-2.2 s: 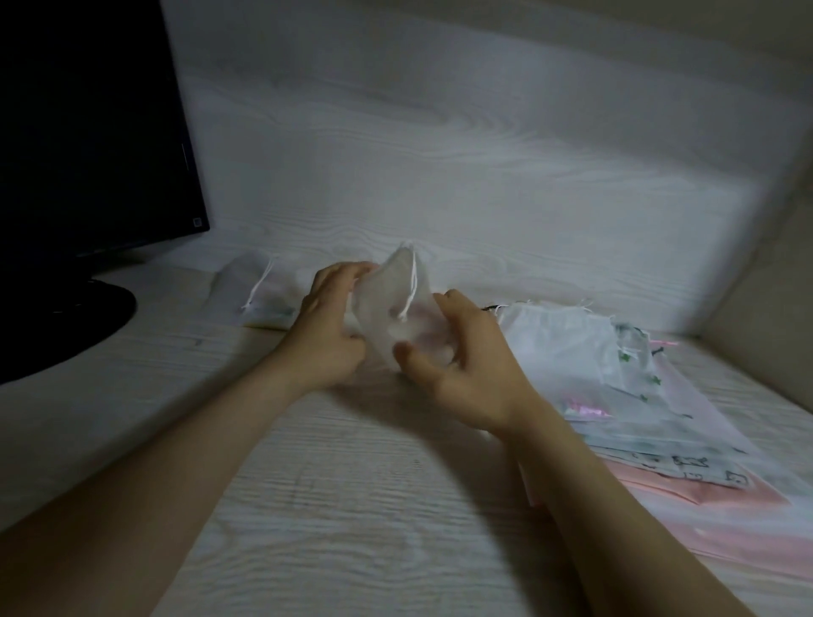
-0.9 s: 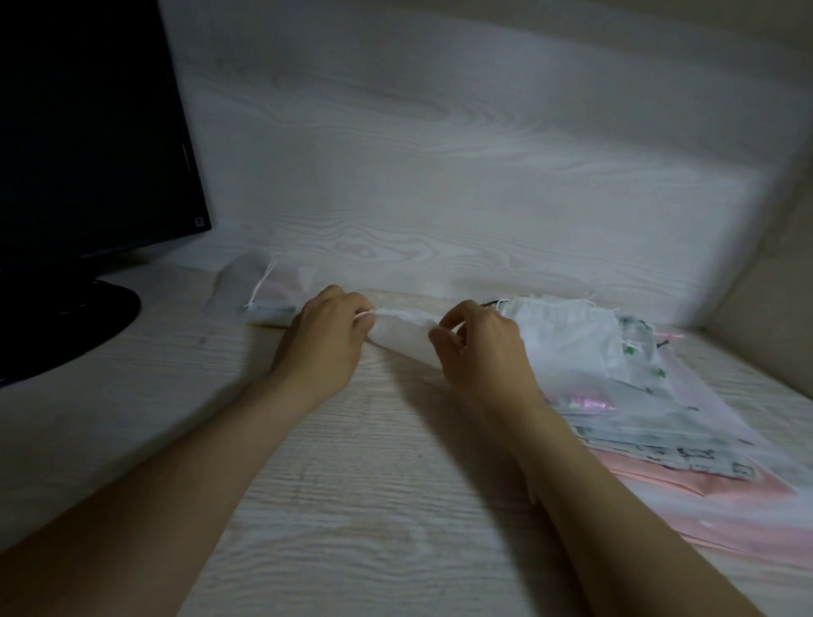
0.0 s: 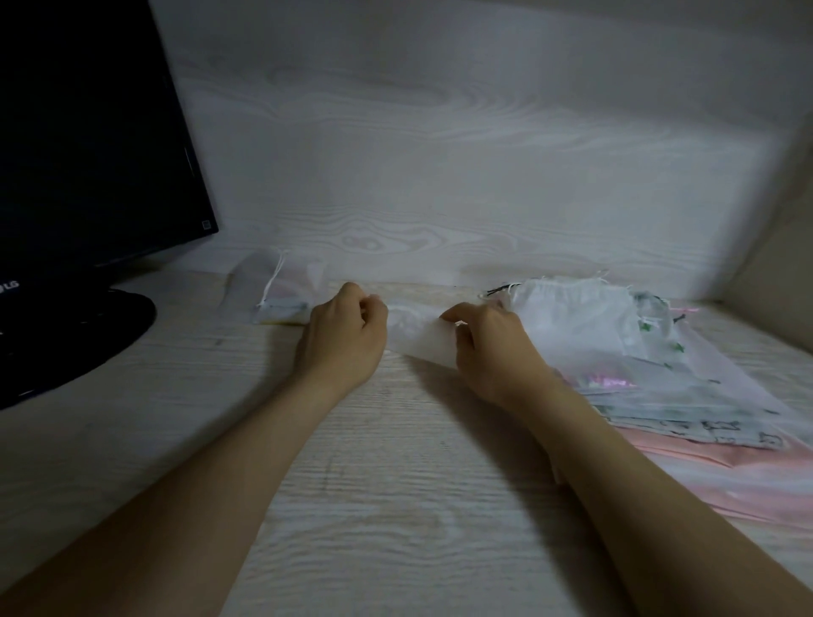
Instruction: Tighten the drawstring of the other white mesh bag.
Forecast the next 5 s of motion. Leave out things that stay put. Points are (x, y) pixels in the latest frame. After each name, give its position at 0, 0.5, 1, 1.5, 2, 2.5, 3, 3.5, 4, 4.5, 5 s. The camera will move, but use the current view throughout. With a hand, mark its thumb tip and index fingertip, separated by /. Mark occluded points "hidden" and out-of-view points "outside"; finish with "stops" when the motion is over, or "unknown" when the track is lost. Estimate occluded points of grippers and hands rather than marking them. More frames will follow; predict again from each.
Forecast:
white mesh bag with green packet: (419, 332) (417, 316) (418, 316) (410, 313) (409, 326) (413, 331) (415, 331) (416, 334) (410, 356) (427, 363) (423, 357)
left hand: (371, 294)/(364, 322) (354, 283)/(356, 314) (363, 277)/(360, 287) (353, 276)/(352, 280) (321, 282)/(344, 276) (361, 275)/(377, 293) (375, 299)/(369, 321) (357, 311)/(377, 306) (399, 319)/(412, 316) (420, 337)/(434, 283) (423, 310)/(424, 325)
right hand: (465, 329)/(443, 317) (482, 298)/(469, 292) (491, 289)/(481, 290) (490, 284)/(475, 272) (466, 289)/(447, 305) (460, 297)/(462, 317) (459, 303)/(464, 327) (464, 320)/(437, 311) (425, 345)/(397, 348) (425, 316)/(433, 349) (443, 308)/(452, 338)

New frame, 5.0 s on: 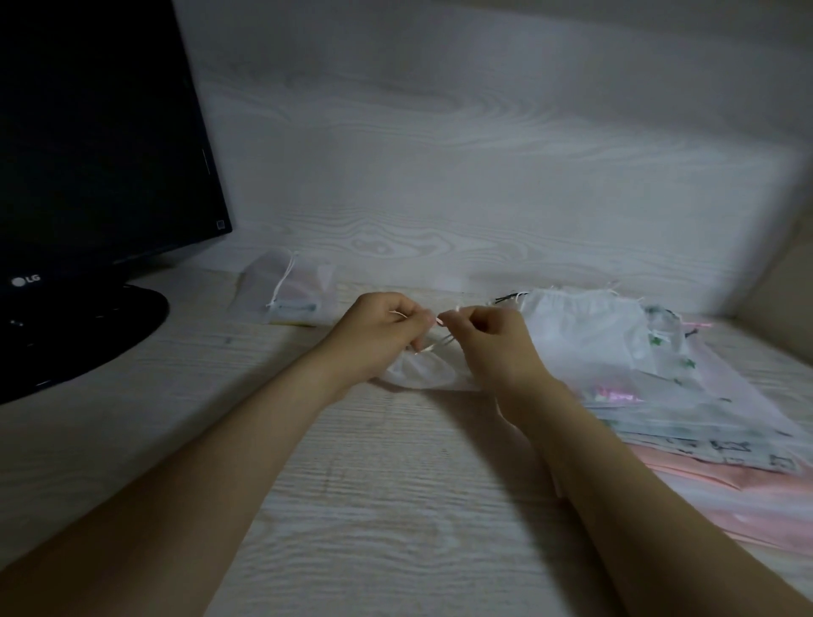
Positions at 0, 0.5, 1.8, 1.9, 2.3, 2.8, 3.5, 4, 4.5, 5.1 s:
white mesh bag with green packet: (428, 363) (425, 369) (418, 370) (421, 371) (423, 367) (422, 347) (429, 332) (430, 331) (429, 344) (430, 345)
left hand: (430, 316)/(430, 331) (424, 308)/(431, 317) (427, 329)/(434, 329) (425, 336)/(437, 339) (427, 349)/(431, 317) (418, 343)/(413, 316) (432, 340)/(435, 323) (396, 289)/(397, 322) (418, 312)/(427, 338) (420, 316)/(403, 350)
right hand: (449, 314)/(458, 345) (456, 321)/(472, 363) (412, 340)/(423, 327) (419, 346)/(420, 336) (431, 341)/(421, 331) (426, 337)/(423, 349) (440, 325)/(432, 335) (446, 315)/(447, 332) (438, 323)/(431, 337) (450, 314)/(457, 335)

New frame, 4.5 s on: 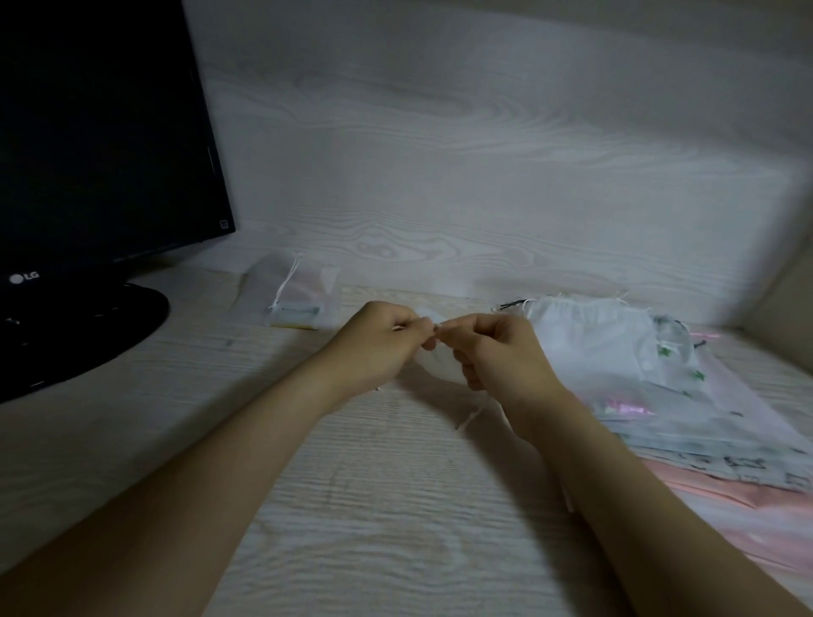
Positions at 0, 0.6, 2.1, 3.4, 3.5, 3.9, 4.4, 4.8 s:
white mesh bag with green packet: (436, 351) (436, 352) (430, 380) (436, 367) (437, 368) (438, 376) (436, 366) (437, 364)
left hand: (425, 319)/(433, 345) (426, 322)/(409, 357) (426, 305)/(423, 345) (429, 329)/(434, 338) (426, 331)/(430, 342) (439, 352)/(442, 366) (427, 332)/(437, 345) (436, 331)/(443, 340)
right hand: (445, 330)/(437, 345) (457, 320)/(464, 342) (438, 330)/(444, 348) (466, 322)/(454, 329) (468, 327)/(458, 325) (456, 321)/(460, 309) (452, 335)/(450, 312) (433, 340)/(430, 328)

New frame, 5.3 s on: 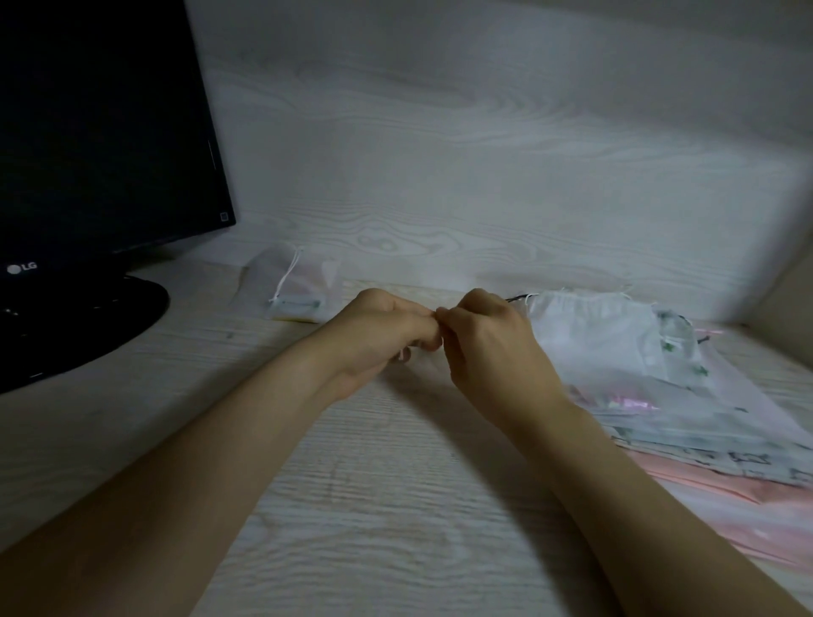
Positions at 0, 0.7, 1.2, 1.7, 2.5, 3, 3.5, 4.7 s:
white mesh bag with green packet: (432, 355) (437, 357) (441, 356) (444, 355) (446, 363) (442, 363) (445, 364) (423, 291)
left hand: (430, 346)/(438, 346) (428, 340)/(427, 330) (441, 332)/(437, 332) (400, 312)/(405, 338) (435, 316)/(424, 340) (398, 309)/(380, 322) (378, 329)/(374, 316) (401, 274)/(391, 283)
right hand: (452, 336)/(438, 336) (433, 336)/(428, 344) (448, 334)/(442, 339) (451, 327)/(446, 333) (452, 328)/(445, 332) (440, 342)/(440, 336) (469, 343)/(455, 343) (470, 295)/(487, 252)

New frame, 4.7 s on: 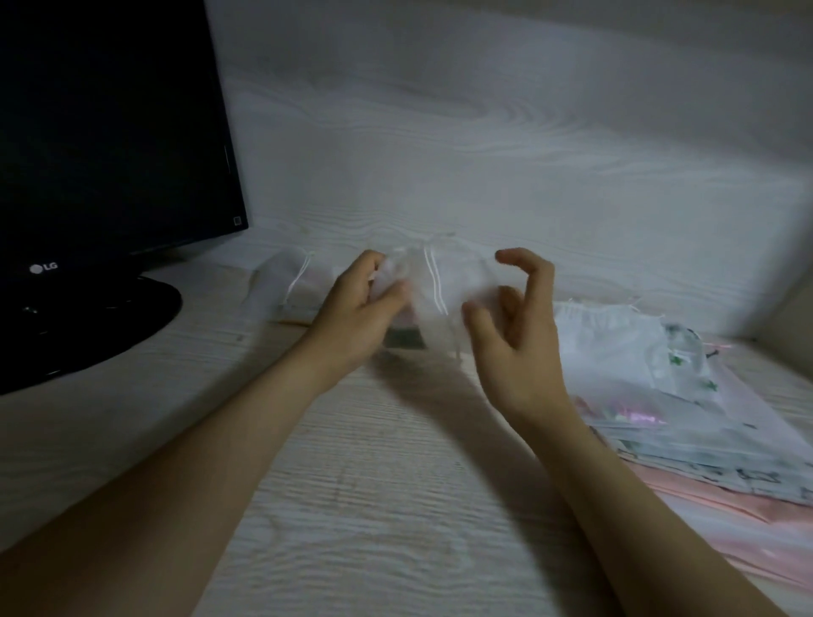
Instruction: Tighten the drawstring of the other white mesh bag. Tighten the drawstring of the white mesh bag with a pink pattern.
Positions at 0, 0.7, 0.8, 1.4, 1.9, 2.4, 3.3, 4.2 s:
white mesh bag with green packet: (432, 299) (330, 304) (329, 304) (319, 301) (299, 294) stops
white mesh bag with pink pattern: (610, 366) (610, 366) (610, 366) (610, 366) (610, 366) (608, 363) (424, 312) (433, 330)
left hand: (411, 281)/(400, 290) (297, 282)/(249, 263) (316, 292)/(270, 277) (321, 309)/(301, 290) (393, 329)/(403, 325) (431, 366)/(438, 354) (390, 311)/(373, 241) (396, 338)/(399, 335)
right hand: (479, 304)/(497, 262) (400, 358)/(397, 313) (399, 360)/(395, 316) (401, 360)/(391, 337) (414, 359)/(406, 348) (541, 376)/(554, 355) (488, 344)/(441, 304) (461, 337)/(472, 326)

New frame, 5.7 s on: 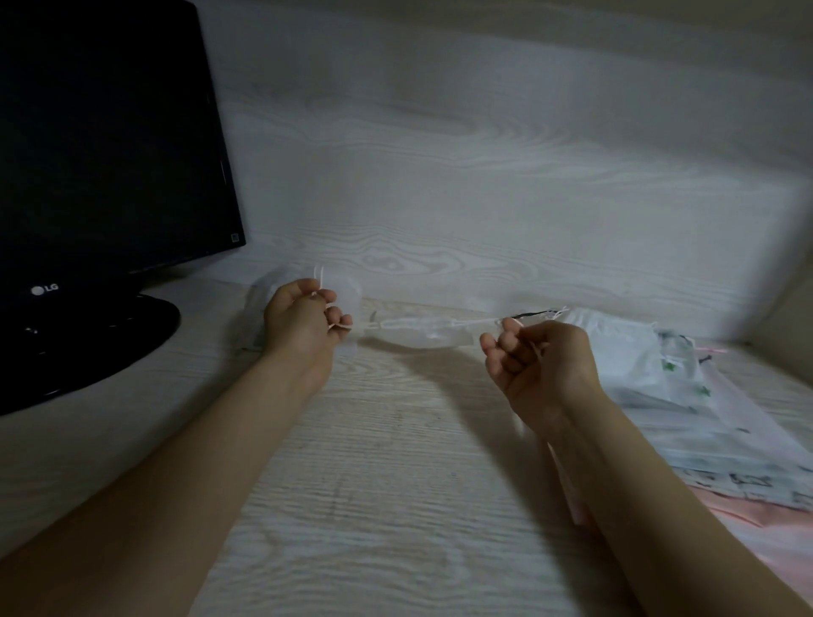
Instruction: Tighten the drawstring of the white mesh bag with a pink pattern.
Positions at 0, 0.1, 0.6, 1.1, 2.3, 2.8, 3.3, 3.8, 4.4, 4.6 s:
white mesh bag with pink pattern: (423, 328) (422, 332) (427, 344) (426, 342) (430, 339) (430, 337) (436, 331) (432, 339) (435, 345) (433, 346)
left hand: (321, 307)/(321, 288) (330, 305)/(337, 288) (358, 319)/(372, 287) (364, 323)/(401, 329) (392, 332)/(389, 337) (391, 320)/(397, 324) (411, 336)/(426, 306) (412, 354)/(429, 327) (418, 356)/(435, 320) (419, 360)/(440, 313)
right hand: (517, 336)/(501, 326) (513, 321)/(502, 320) (495, 328)/(482, 307) (484, 345)/(462, 322) (478, 339)/(475, 341) (463, 352)/(461, 353) (470, 341)/(460, 328) (440, 359)/(430, 361) (442, 362)/(429, 363) (446, 349)/(444, 375)

